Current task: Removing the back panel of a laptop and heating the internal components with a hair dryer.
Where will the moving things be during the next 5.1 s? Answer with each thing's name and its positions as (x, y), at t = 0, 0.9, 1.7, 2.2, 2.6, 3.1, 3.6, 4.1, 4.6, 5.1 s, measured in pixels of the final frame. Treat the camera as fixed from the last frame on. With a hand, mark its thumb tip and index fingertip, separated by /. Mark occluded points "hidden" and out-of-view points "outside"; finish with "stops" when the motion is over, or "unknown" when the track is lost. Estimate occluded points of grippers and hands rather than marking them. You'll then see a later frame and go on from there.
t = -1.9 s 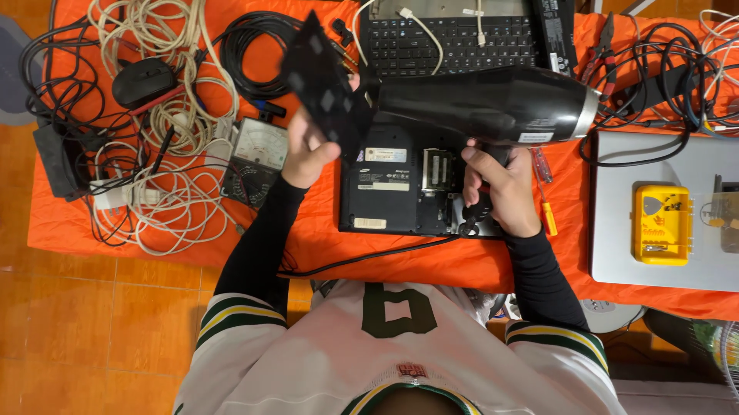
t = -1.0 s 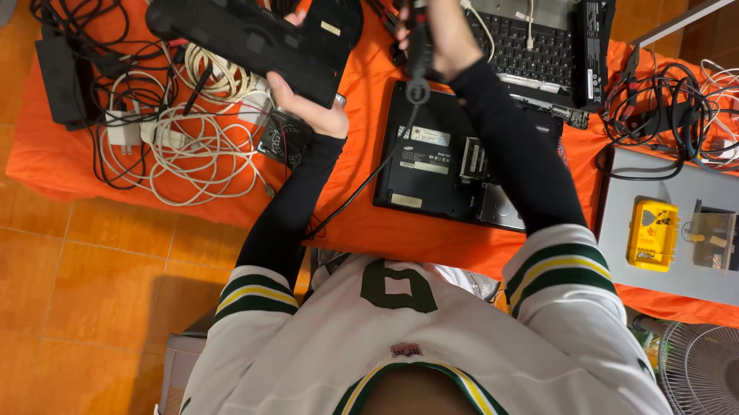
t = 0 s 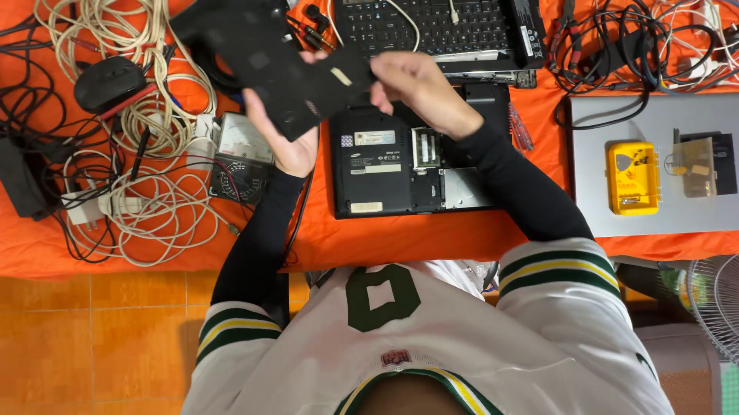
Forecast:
black laptop back panel: (281, 69) outside stops
left hand: (243, 97)/(289, 61) (362, 89)/(361, 70) (363, 84)/(364, 68) (362, 88)/(364, 71) (360, 90)/(361, 72) (361, 87)/(362, 71) (348, 89)/(354, 74) (379, 126)/(379, 110) (395, 154)/(401, 136) (397, 166)/(411, 158)
right hand: (385, 60)/(361, 79) (525, 54)/(512, 46) (516, 63)/(504, 56) (519, 69)/(509, 59) (518, 73)/(507, 62) (515, 76)/(504, 66) (514, 78)/(503, 72) (508, 77)/(500, 95) (510, 89)/(503, 106) (507, 81)/(502, 96)

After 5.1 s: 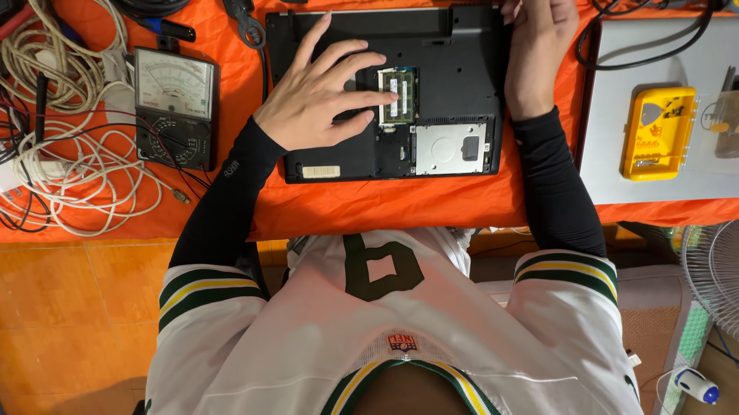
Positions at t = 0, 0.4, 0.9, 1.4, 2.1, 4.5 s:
left hand: (371, 114)/(389, 102) (377, 125)/(383, 52) (381, 129)/(377, 36) (376, 125)/(372, 34) (365, 94)/(365, 27) (279, 104)/(269, 74)
right hand: outside/(518, 13) outside outside stops

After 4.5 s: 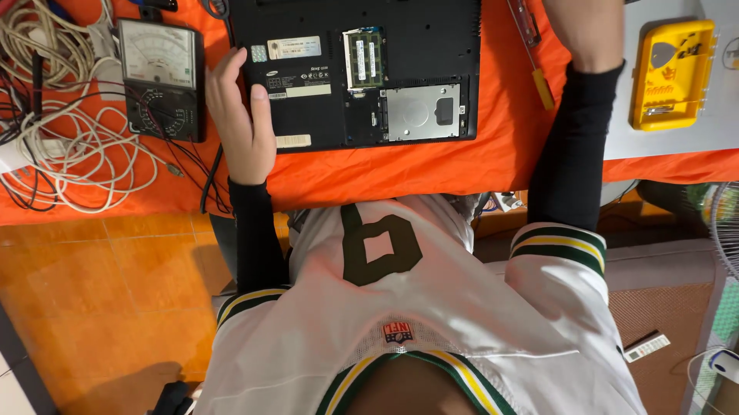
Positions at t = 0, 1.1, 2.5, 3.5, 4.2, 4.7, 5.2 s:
black hair dryer: hidden hidden outside (649, 130) (589, 154) (581, 161) (602, 177)
left hand: (257, 88)/(245, 57) (404, 139)/(350, 70) (244, 13)/outside (335, 119)/(314, 93) (364, 132)/(312, 79) (371, 147)/(316, 83) (376, 151)/(321, 86)

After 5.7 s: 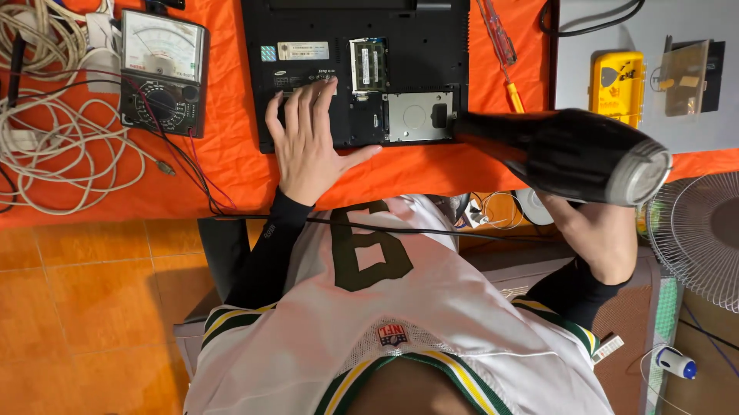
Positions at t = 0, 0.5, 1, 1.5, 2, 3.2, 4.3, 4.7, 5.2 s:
black hair dryer: (574, 153) (559, 136) (523, 124) (484, 130) (454, 83) (467, 80) (535, 151) (575, 137) (569, 101)
left hand: (379, 147)/(328, 81) (377, 146)/(324, 82) (376, 145)/(324, 80) (379, 148)/(325, 81) (380, 149)/(328, 80) (342, 134)/(302, 69) (292, 122)/(284, 73) (242, 105)/(241, 63) (242, 95)/(234, 56)
right hand: (540, 186)/(551, 162) (523, 168)/(543, 144) (493, 165)/(506, 134) (463, 170)/(468, 137) (440, 132)/(444, 98) (445, 131)/(451, 99) (503, 192)/(511, 165) (534, 178)/(552, 157) (529, 144)/(538, 151)

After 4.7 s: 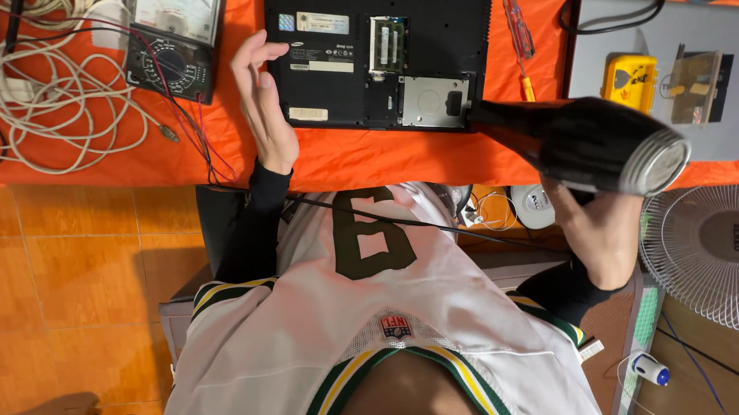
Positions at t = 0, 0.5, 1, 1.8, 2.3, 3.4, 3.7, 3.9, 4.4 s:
black hair dryer: (589, 141) (586, 105) (514, 71) (478, 25) (482, 23) (473, 21) (482, 21) (475, 22) (493, 30)
left hand: (261, 79)/(262, 36) (260, 69)/(253, 29) (256, 66)/(235, 27) (247, 70)/(237, 32) (240, 69)/(246, 34) (247, 73)/(242, 35) (248, 74)/(243, 35) (250, 72)/(251, 36) (251, 73)/(252, 36)
right hand: (545, 178)/(564, 159) (543, 144)/(550, 153) (483, 120)/(488, 96) (452, 81)/(468, 77) (451, 80)/(466, 77) (443, 77)/(458, 65) (455, 73)/(480, 76) (447, 71)/(468, 67) (462, 86)/(489, 97)

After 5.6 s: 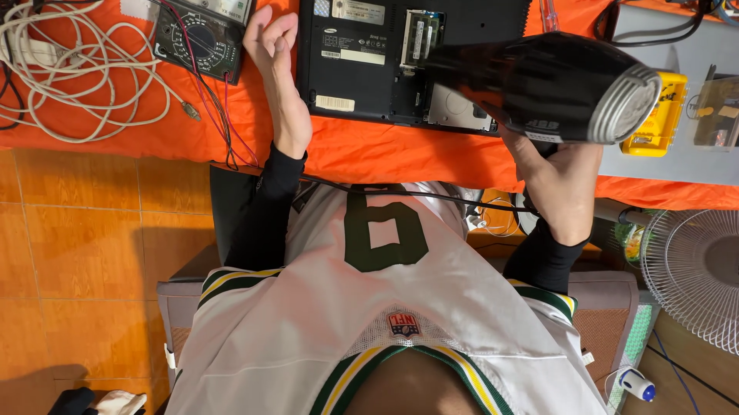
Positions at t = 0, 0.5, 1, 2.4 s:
black hair dryer: (554, 86) (540, 106) (529, 123) (644, 159)
right hand: (504, 127)/(517, 110) (499, 146)/(516, 119) (497, 162)/(510, 134) (590, 185)/(609, 169)

